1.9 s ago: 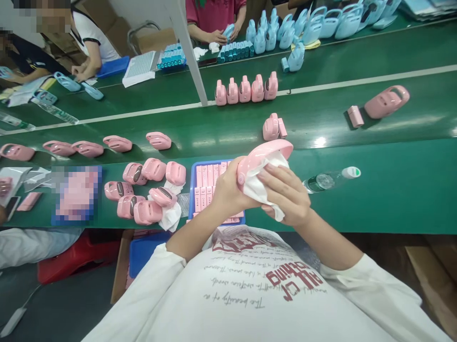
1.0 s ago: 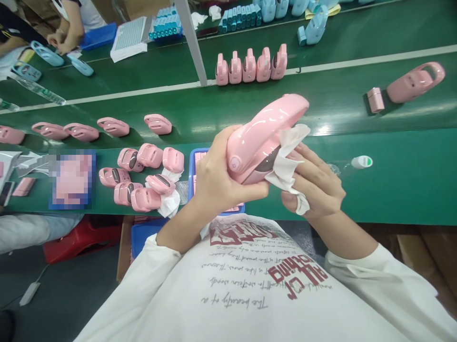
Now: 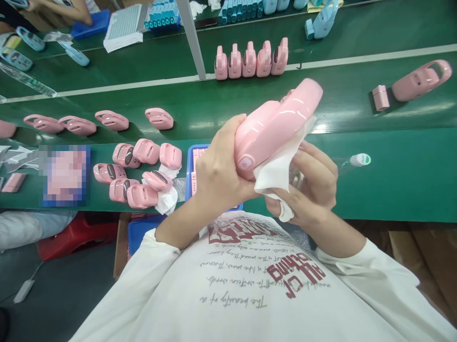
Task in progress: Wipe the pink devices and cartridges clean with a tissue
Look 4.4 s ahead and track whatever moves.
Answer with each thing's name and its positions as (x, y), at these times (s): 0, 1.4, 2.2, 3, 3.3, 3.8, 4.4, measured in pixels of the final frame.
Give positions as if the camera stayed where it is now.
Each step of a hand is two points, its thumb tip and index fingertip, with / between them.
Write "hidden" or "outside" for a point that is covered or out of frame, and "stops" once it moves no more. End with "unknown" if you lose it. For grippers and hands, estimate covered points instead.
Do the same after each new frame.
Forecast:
pink handled device: (276, 129) (270, 138) (265, 136) (262, 147) (265, 150) (267, 151) (249, 147)
white tissue: (278, 171) (315, 144) (282, 162) (301, 151) (302, 161) (305, 165) (296, 148)
left hand: (285, 174)/(256, 123) (270, 181)/(252, 129) (280, 181)/(245, 128) (269, 182)/(250, 140) (270, 189)/(255, 148) (268, 186)/(258, 146) (253, 179)/(239, 142)
right hand: (270, 197)/(263, 183) (313, 165)/(308, 143) (272, 191)/(262, 179) (304, 167)/(290, 157) (307, 158)/(300, 149) (271, 168)/(277, 158) (278, 141)/(280, 120)

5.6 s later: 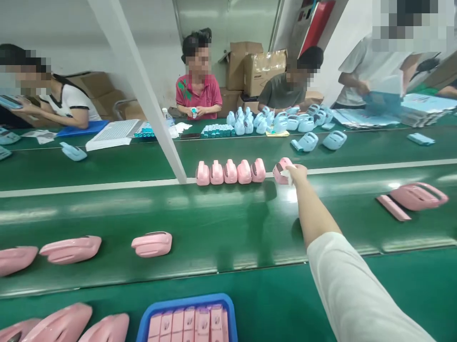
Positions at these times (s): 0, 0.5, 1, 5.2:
white tissue: (288, 175) (279, 175) (285, 214) hidden
pink handled device: (152, 244) (152, 244) (164, 247) hidden
right hand: (285, 166)/(286, 169) (276, 171)/(281, 168) (283, 207)/(278, 207) unknown

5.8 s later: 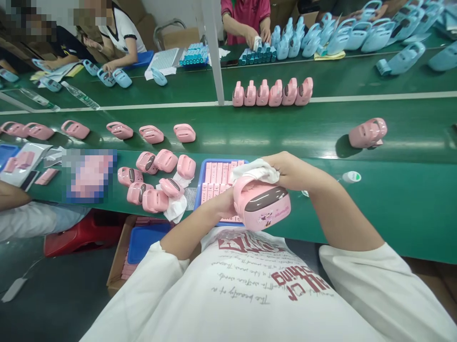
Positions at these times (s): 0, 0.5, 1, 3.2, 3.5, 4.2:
white tissue: (254, 172) (238, 189) (263, 170) (266, 154) (262, 152) (424, 150)
pink handled device: (262, 200) (258, 171) (243, 171) (236, 130) (245, 130) (245, 130)
pink handled device: (184, 133) (184, 133) (184, 133) (184, 133) (190, 110) (204, 109)
pink cartridge: hidden hidden hidden (267, 141) (258, 136) (266, 130)
left hand: (255, 185)/(267, 193) (244, 178)/(246, 177) (240, 168)/(251, 168) (231, 131)/(231, 134) (209, 138)/(208, 143) (193, 128)/(203, 127)
right hand: (256, 181)/(249, 183) (250, 202)/(233, 193) (260, 191)/(251, 180) (262, 147)/(264, 142) (256, 143)/(256, 136) (414, 152)/(401, 162)

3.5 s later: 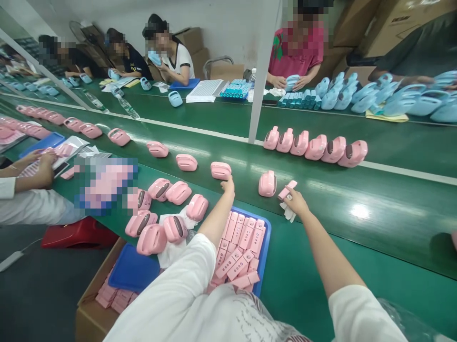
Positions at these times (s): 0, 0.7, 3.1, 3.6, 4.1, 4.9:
white tissue: (288, 209) outside outside (310, 319) (296, 319) (317, 275)
pink handled device: (221, 171) (230, 176) hidden hidden outside outside
pink cartridge: (288, 190) (350, 236) stops
left hand: (231, 176)/(229, 179) (218, 168)/(228, 168) (246, 312)/(262, 258) unknown
right hand: (284, 197)/(285, 188) outside outside outside/(283, 326) outside/(281, 331) (308, 273)/(294, 258)

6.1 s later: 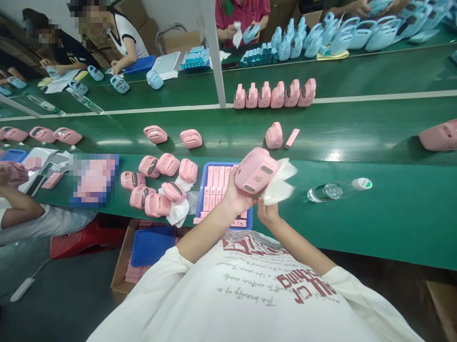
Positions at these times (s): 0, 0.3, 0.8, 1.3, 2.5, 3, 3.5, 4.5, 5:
white tissue: (278, 182) (287, 175) (302, 180) (311, 186) (294, 159) (295, 166) (434, 195) (400, 185) (421, 190)
pink handled device: (256, 172) (265, 181) (283, 182) stops
pink cartridge: hidden hidden hidden (235, 170) (274, 188) (275, 183) (271, 184) (264, 187) (257, 191)
clear plastic bottle: (336, 191) (336, 191) (336, 191) (336, 191) (336, 191) (336, 191) (336, 191) (343, 192) (354, 195)
left hand: (242, 163)/(261, 169) (257, 178)/(260, 178) (246, 189)/(242, 178) (238, 176)/(236, 168) (274, 190)/(273, 193) (277, 194)/(269, 177) (268, 211)/(270, 212) (262, 184)/(264, 189) (250, 175)/(271, 185)
right hand: (255, 198)/(253, 179) (288, 169)/(265, 168) (286, 179)/(290, 178) (314, 182)/(310, 180) (317, 152)/(294, 151) (298, 174)/(289, 170) outside/(433, 191) (389, 182)/(404, 182) unknown

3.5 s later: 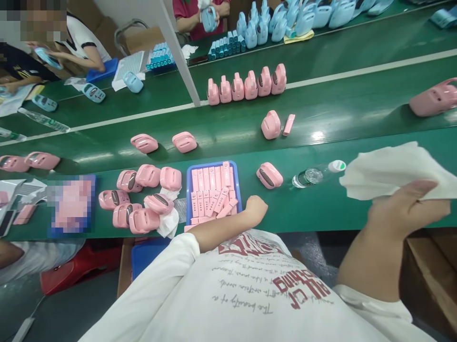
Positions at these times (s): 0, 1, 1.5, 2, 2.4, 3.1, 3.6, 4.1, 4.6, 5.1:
white tissue: (396, 173) (371, 162) (390, 164) (411, 166) (345, 162) (255, 196) (249, 197) (261, 200) (261, 191) (275, 161)
pink handled device: (184, 142) (184, 142) (184, 142) (184, 142) (184, 142) (184, 142) (184, 142) (184, 142) (196, 136) (183, 131)
pink cartridge: (240, 191) (239, 191) (221, 206) (221, 202) (252, 195) (253, 187) (245, 181) (254, 194) (248, 192) (248, 192)
clear plastic bottle: (316, 175) (323, 178) (333, 178) (342, 179) (314, 183) (320, 181) stops
left hand: (257, 207)/(260, 207) (243, 184)/(247, 188) (226, 179)/(249, 186) (226, 176)/(247, 176) (261, 195)/(259, 187) (253, 185)/(260, 190) (244, 174)/(257, 184) (245, 175)/(246, 172) (202, 135)/(202, 147) (203, 142)/(214, 141)
right hand: (444, 180)/(396, 168) (361, 161)/(375, 159) unknown

